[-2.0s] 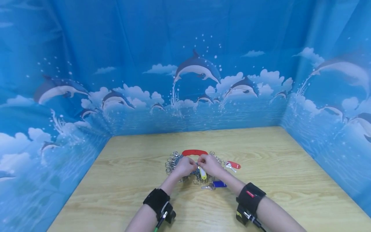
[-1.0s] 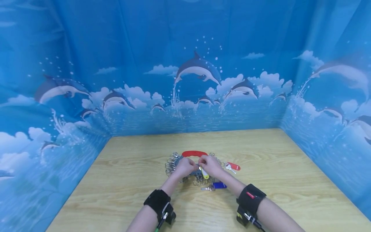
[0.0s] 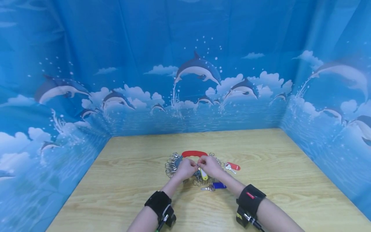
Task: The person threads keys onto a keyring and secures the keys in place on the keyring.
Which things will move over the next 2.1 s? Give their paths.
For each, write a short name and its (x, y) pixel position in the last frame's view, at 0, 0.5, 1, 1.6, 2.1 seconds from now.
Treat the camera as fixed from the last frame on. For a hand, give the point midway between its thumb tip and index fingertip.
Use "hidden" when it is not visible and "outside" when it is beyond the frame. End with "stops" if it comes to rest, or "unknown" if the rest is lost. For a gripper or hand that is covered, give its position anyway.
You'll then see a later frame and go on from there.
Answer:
key with yellow tag and small metal keyring: (203, 173) (202, 173) (203, 174) (196, 184) (192, 189)
left hand: (195, 170) (195, 170) (195, 170) (189, 178) (188, 183)
right hand: (197, 165) (196, 166) (196, 167) (192, 176) (191, 184)

